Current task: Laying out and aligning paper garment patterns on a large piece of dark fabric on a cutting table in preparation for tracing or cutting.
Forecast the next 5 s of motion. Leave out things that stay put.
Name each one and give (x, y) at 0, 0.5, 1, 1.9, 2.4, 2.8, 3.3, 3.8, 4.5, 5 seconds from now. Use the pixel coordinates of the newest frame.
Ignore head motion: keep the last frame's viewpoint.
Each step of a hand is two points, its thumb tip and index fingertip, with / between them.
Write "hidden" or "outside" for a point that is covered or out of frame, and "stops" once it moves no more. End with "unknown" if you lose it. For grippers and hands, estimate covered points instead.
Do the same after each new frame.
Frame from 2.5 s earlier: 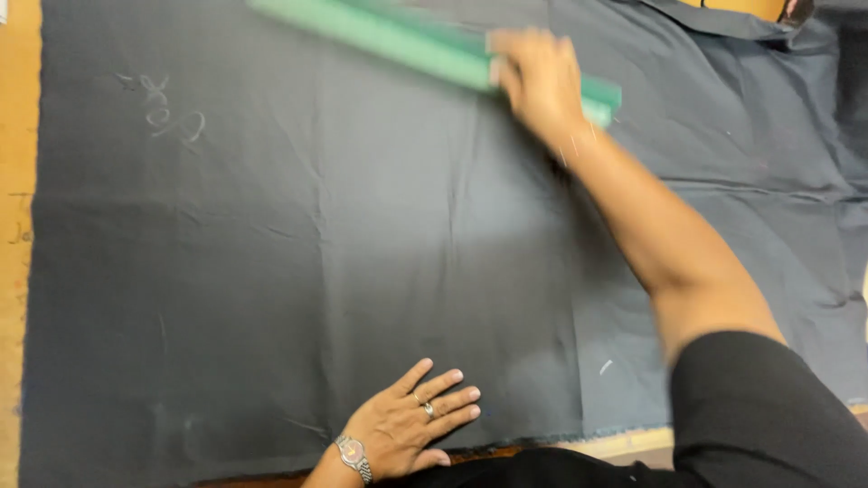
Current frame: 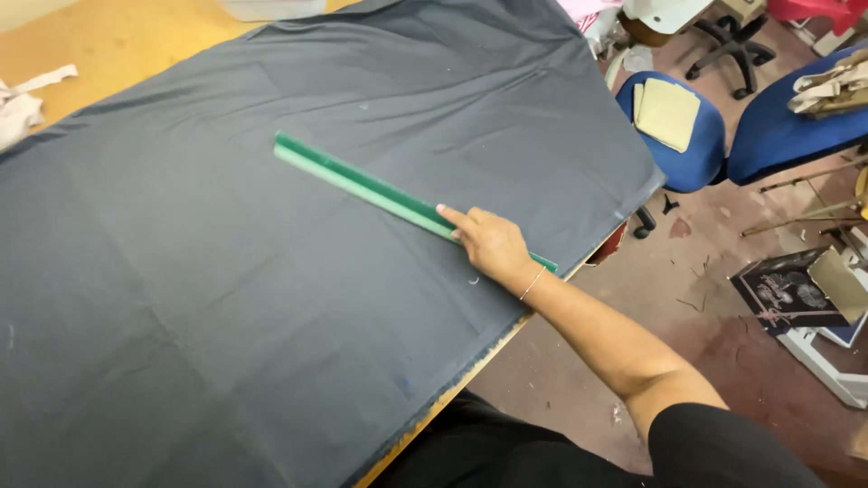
green ruler: (414, 209) (428, 255) (439, 256) (386, 315) (386, 315) (386, 315) (386, 315) (386, 315) (364, 306) (375, 312)
large dark gray fabric: (271, 230) (271, 230) (271, 230) (271, 230) (271, 230) (328, 204) (292, 287) stops
right hand: (456, 235)/(443, 214) (482, 282)/(482, 272) (502, 283)/(480, 259) (554, 156)/(564, 117) (447, 35)/outside (431, 1)/outside (425, 100)/(397, 85) (424, 176)/(409, 163) (460, 302)/(448, 282) (454, 284)/(428, 275)

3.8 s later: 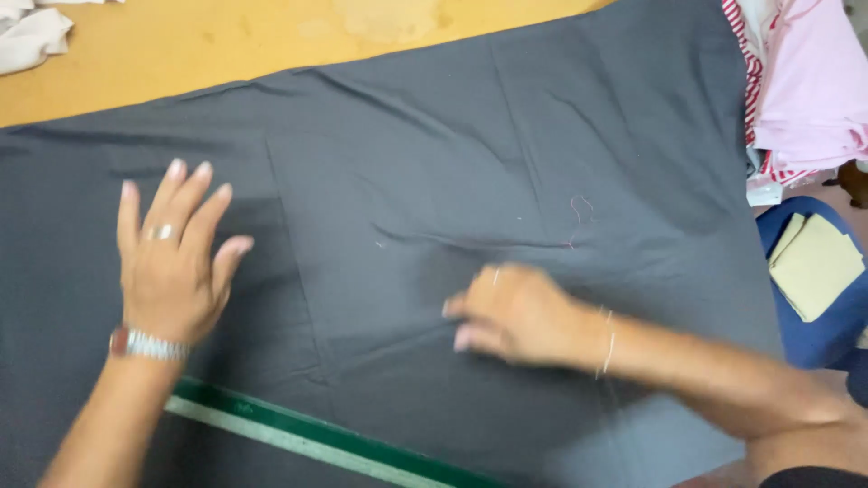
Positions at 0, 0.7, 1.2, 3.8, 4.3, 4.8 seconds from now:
green ruler: (332, 446) (322, 439) (323, 480) hidden (444, 305) (444, 305)
left hand: (242, 238)/(222, 195) outside outside outside unknown
right hand: (461, 332)/(451, 299) (437, 486)/(433, 453) (437, 475)/(409, 456) unknown

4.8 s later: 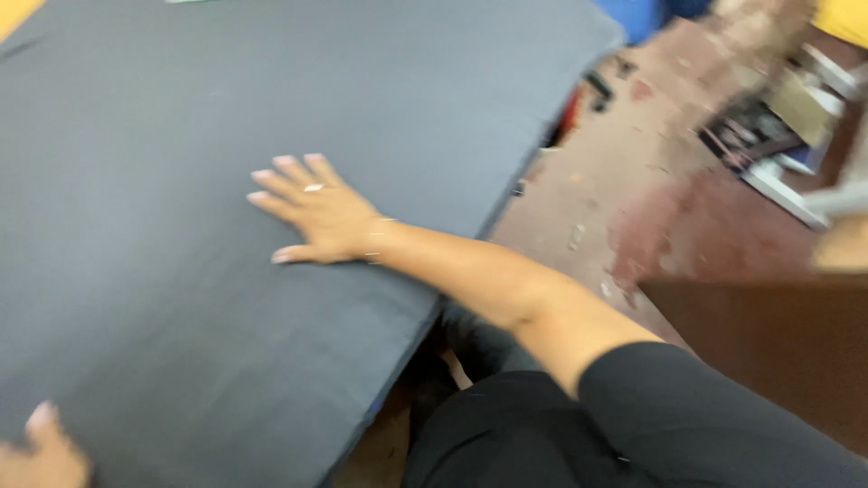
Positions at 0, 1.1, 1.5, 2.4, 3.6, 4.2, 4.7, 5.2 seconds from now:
green ruler: (193, 1) (193, 1) (193, 1) (193, 1) (193, 1) (193, 1) outside (239, 54)
large dark gray fabric: (190, 244) (190, 244) (201, 238) (63, 266) (206, 195) (154, 217) (129, 307) (129, 307)
left hand: (92, 362)/(6, 370) outside/(46, 344) outside outside (469, 304)/(434, 238) (468, 295)/(432, 236) (461, 286)/(408, 247) (280, 287)/(183, 291)
right hand: (274, 262)/(254, 196) outside outside outside (559, 32)/(562, 31) (532, 22)/(556, 25) (397, 18)/outside (348, 126)/(303, 104)

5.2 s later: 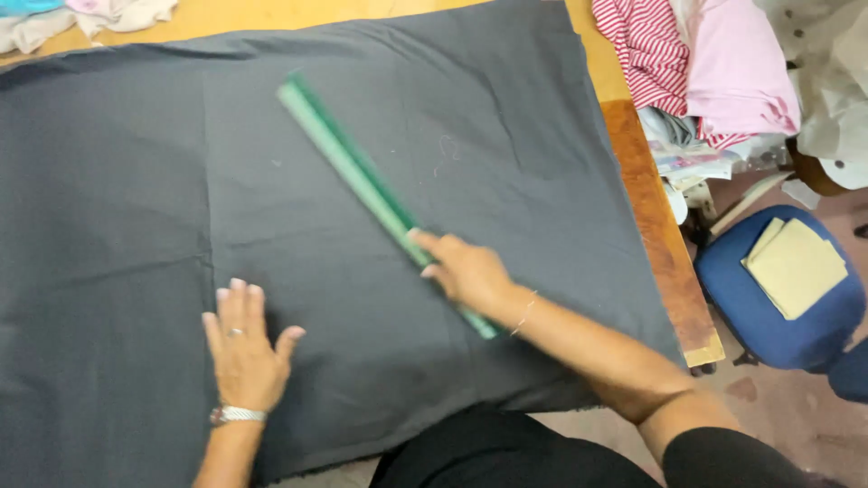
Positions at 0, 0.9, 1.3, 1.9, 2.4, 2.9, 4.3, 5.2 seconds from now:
green ruler: (389, 210) (452, 87) (303, 301) (277, 230) (345, 194) (421, 105) (753, 260) (256, 297)
left hand: (299, 330)/(254, 290) (216, 258)/(186, 230) (52, 279)/(96, 242) (172, 311)/(111, 283) (188, 311)/(129, 284) (276, 253)/(239, 204) unknown
right hand: (427, 270)/(415, 236) (511, 212)/(519, 178) (421, 313)/(389, 296) (396, 236)/(364, 221) (433, 215)/(406, 200) (522, 203)/(510, 176) (669, 331)/(693, 300) (419, 242)/(404, 214)

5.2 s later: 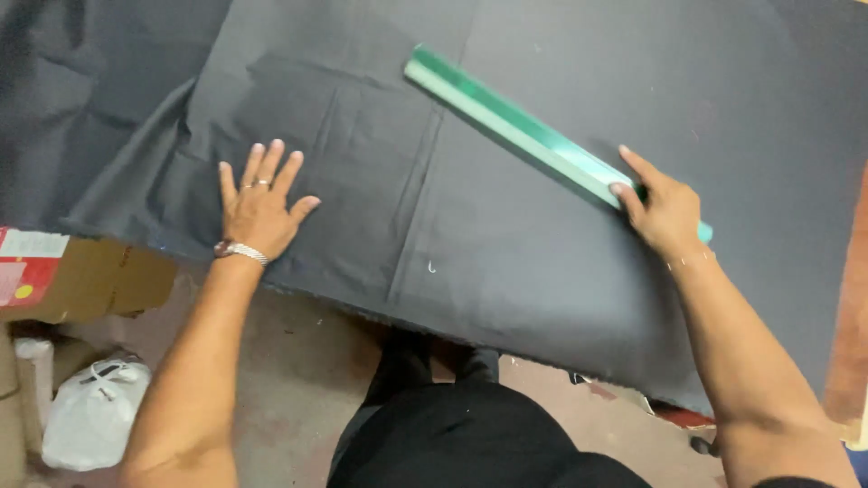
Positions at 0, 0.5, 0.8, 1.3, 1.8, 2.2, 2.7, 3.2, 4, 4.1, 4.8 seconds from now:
green ruler: (556, 149) (498, 178) (486, 229) (492, 281) (450, 181) (489, 26) (526, 35) outside outside stops
large dark gray fabric: (434, 122) (434, 122) (434, 122) (434, 122) (434, 122) (434, 122) (434, 122) (434, 122) (433, 131) (432, 126) (416, 118)
left hand: (316, 199)/(300, 155) (245, 185)/(230, 146) (228, 174)/(229, 151) (216, 169)/(229, 156) (369, 234)/(355, 184) (367, 261)/(341, 202) (360, 259)/(337, 203) stops
right hand: (621, 188)/(627, 154) (581, 197)/(571, 174) (576, 227)/(559, 209) (580, 265)/(562, 248) (542, 229)/(537, 196) (539, 98)/(541, 68) (535, 122)/(554, 93) (525, 71)/(530, 44) (786, 265)/(842, 303) (782, 267)/(836, 299) (677, 162)/(708, 133)

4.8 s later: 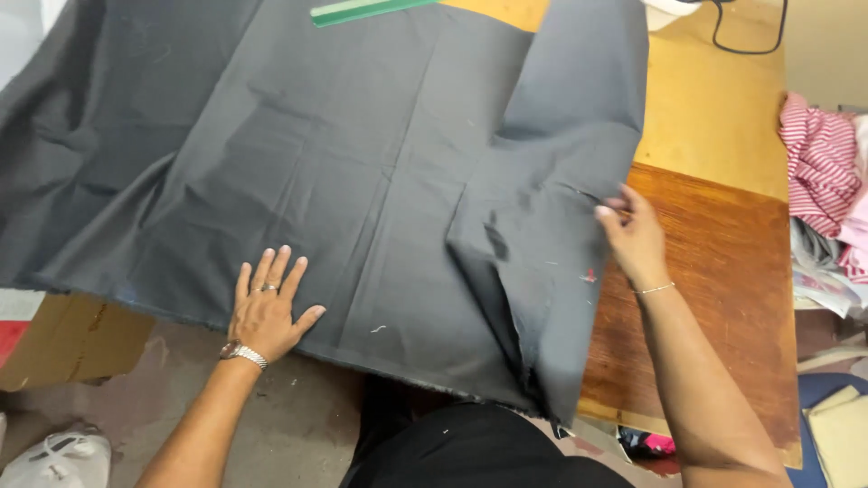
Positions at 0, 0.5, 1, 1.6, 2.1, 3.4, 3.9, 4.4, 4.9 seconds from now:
large dark gray fabric: (380, 183) (419, 204) (513, 217) stops
left hand: (321, 310)/(302, 261) (324, 290)/(301, 244) (313, 238)/(280, 199) (267, 188)/(232, 154) (385, 190)/(375, 146) (348, 32)/(326, 2) (363, 188)/(346, 141) (277, 252)/(258, 208) (208, 255)/(159, 228)
right hand: (597, 214)/(620, 189) (672, 224)/(679, 229) (659, 243)/(704, 217) (637, 218)/(674, 197) (479, 222)/(501, 190) (553, 75)/(583, 56) (523, 203)/(563, 180) (524, 311)/(568, 290) (473, 341)/(499, 302)

